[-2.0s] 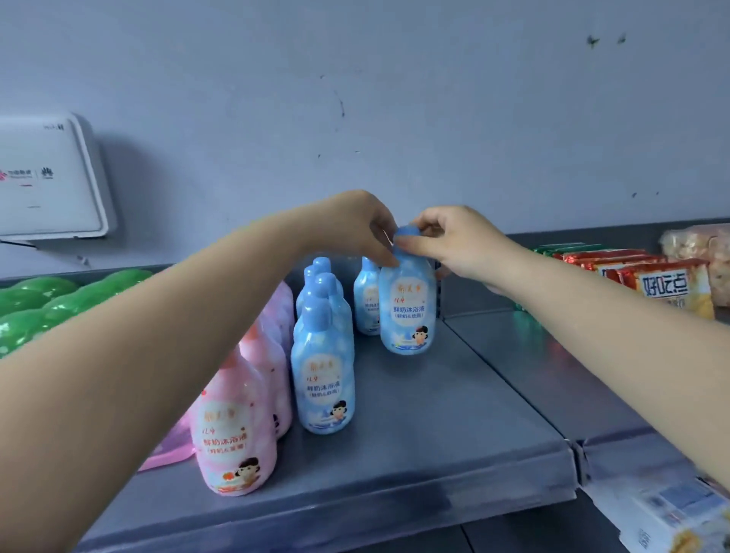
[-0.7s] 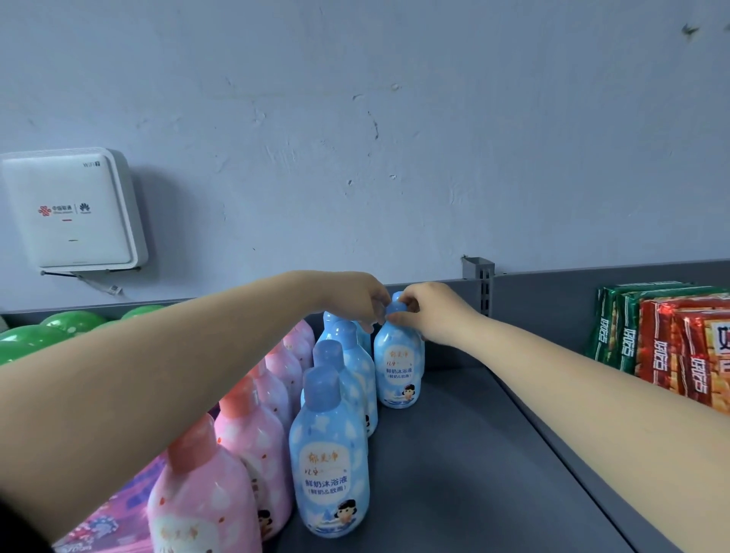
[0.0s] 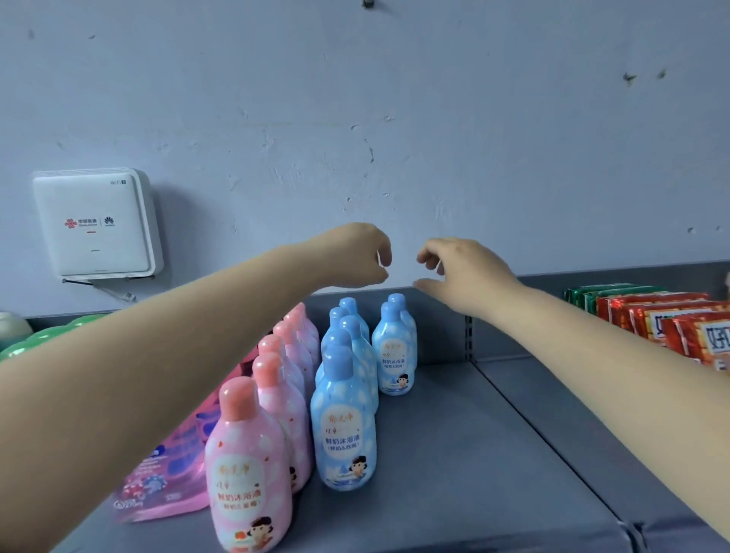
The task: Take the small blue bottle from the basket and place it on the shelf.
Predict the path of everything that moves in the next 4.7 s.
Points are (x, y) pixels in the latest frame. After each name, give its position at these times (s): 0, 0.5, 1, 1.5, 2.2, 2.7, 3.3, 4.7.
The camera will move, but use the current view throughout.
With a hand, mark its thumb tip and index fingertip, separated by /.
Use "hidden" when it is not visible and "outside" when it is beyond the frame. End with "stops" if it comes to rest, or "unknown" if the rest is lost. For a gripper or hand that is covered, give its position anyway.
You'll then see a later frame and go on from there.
left hand: (385, 267)/(391, 261) (505, 380)/(502, 378) outside unknown
right hand: (412, 275)/(415, 254) (550, 413)/(561, 382) outside unknown

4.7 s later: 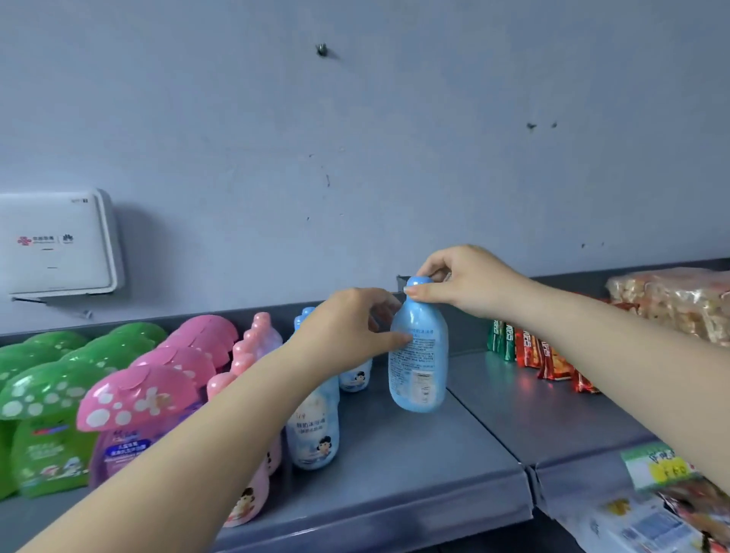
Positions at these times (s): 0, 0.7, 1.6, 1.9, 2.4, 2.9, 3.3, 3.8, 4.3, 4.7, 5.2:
small blue bottle: (417, 349) (380, 305) (369, 347) (371, 359) (371, 359) (364, 376) stops
left hand: (411, 336)/(405, 310) (386, 296)/(385, 287) (349, 327)/(348, 326) (345, 337)/(347, 340) (346, 336)/(350, 337) (342, 302)/(346, 297) (388, 342)/(387, 336) (565, 508)/(559, 512) outside unknown
right hand: (400, 292)/(413, 292) (367, 258)/(360, 253) (347, 318)/(360, 310) (348, 329)/(363, 325) (348, 331)/(360, 324) (367, 319)/(374, 299) (410, 351)/(416, 334) (605, 546)/(616, 523) outside unknown

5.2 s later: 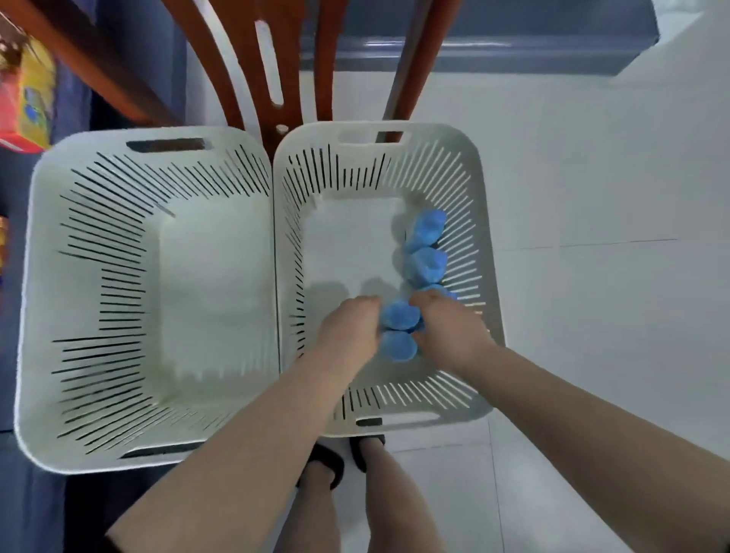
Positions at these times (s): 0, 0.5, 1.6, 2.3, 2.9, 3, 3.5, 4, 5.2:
left hand: (372, 324)/(375, 310) (393, 319)/(380, 305) unknown
right hand: (417, 325)/(412, 313) (394, 305)/(398, 297) unknown

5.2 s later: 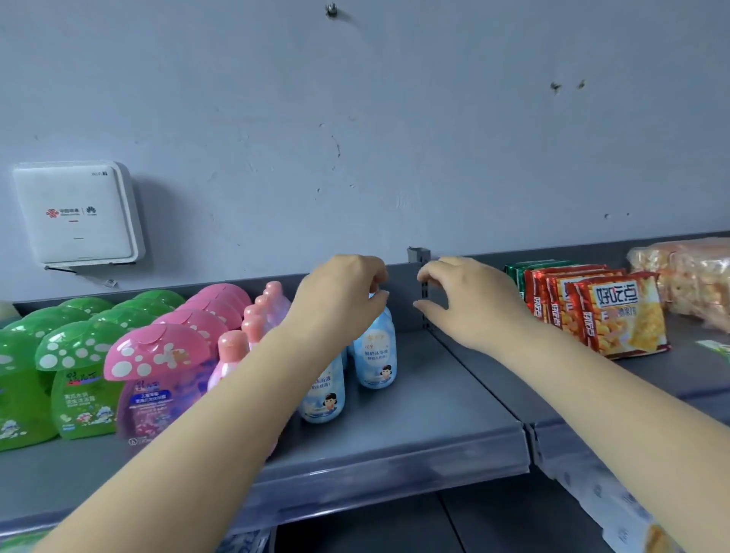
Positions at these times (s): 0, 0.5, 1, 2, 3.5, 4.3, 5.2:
small blue bottle: hidden hidden hidden hidden outside (448, 419) (398, 341)
left hand: (378, 284)/(381, 278) (560, 509)/(552, 502) outside unknown
right hand: (410, 292)/(414, 268) outside outside unknown

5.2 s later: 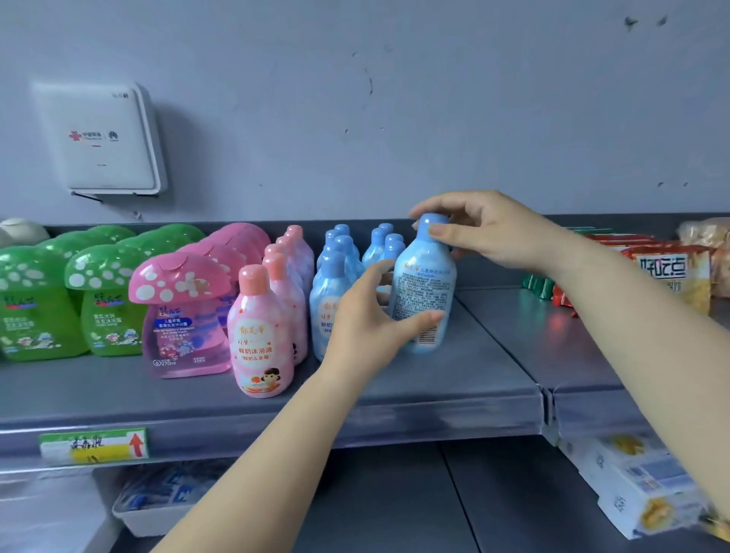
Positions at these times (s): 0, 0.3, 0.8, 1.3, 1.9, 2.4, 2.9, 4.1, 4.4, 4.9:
small blue bottle: (422, 286) (422, 289) (416, 287) (416, 295) (410, 306) (410, 305) (407, 297) stops
left hand: (440, 312)/(409, 266) (423, 315)/(415, 274) (441, 302)/(412, 265) (425, 306)/(418, 274) (408, 315)/(388, 270) (409, 313)/(388, 270) (416, 322)/(415, 281) unknown
right hand: (426, 228)/(407, 219) (425, 234)/(407, 218) (394, 236)/(415, 226) (415, 271)/(417, 262) (403, 284)/(415, 277) (405, 302)/(412, 274) (456, 319)/(466, 286) unknown

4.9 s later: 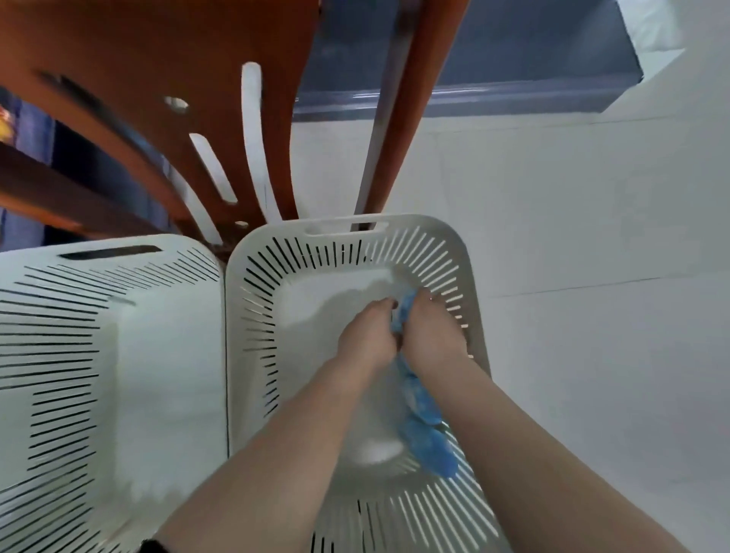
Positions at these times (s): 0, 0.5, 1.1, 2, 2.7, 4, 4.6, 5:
small blue bottle: (403, 314) (379, 315) outside hidden hidden hidden hidden hidden
left hand: (397, 334)/(392, 300) (369, 337)/(368, 311) outside unknown
right hand: (421, 324)/(424, 298) (385, 315)/(391, 302) unknown

